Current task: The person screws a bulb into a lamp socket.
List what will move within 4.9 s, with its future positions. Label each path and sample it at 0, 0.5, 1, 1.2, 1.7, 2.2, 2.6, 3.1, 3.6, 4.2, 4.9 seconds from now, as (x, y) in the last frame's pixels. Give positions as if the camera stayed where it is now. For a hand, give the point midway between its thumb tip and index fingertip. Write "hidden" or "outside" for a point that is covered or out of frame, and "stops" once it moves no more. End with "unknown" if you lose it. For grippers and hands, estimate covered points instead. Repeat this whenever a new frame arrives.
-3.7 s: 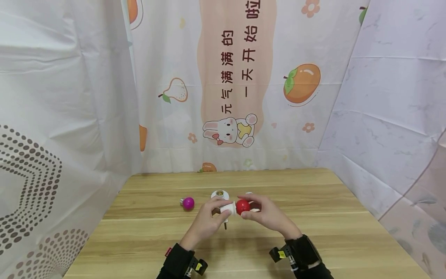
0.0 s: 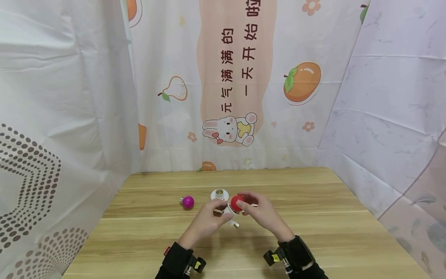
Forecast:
red light bulb: (237, 203) (231, 199) (231, 202) (232, 204) (232, 210) (235, 218) (235, 221) (235, 218) (234, 213) stops
white plug-in lamp socket: (229, 212) (230, 210) (231, 212) (232, 215) (232, 221) (235, 229) (236, 231) (236, 228) (235, 223) stops
left hand: (237, 212) (235, 208) (236, 211) (236, 214) (238, 220) (238, 229) (238, 231) (237, 229) (237, 224) (235, 222) (224, 198)
right hand: (240, 201) (236, 206) (235, 211) (234, 213) (234, 219) (236, 226) (239, 230) (240, 228) (239, 222) stops

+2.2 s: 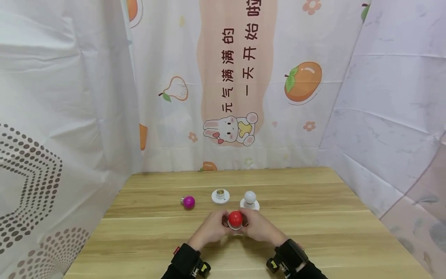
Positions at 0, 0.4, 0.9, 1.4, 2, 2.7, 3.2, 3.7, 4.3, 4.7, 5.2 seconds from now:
left hand: (239, 229) (239, 231) (238, 229) (238, 224) (236, 222) (225, 198) (225, 199) (227, 204) stops

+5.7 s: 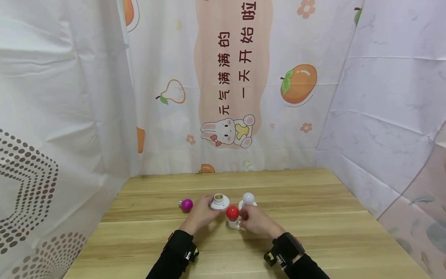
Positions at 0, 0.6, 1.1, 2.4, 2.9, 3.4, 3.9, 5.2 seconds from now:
round white lamp base with brass socket: (220, 201) (220, 198) (228, 202) (234, 208) (234, 215) (235, 232) (234, 244) (235, 248)
left hand: (223, 206) (223, 203) (231, 206) (237, 212) (239, 220) (239, 237) (238, 251) (221, 220)
right hand: (244, 224) (240, 211) (236, 205) (237, 212) (236, 221) (239, 238) (239, 253) (242, 257)

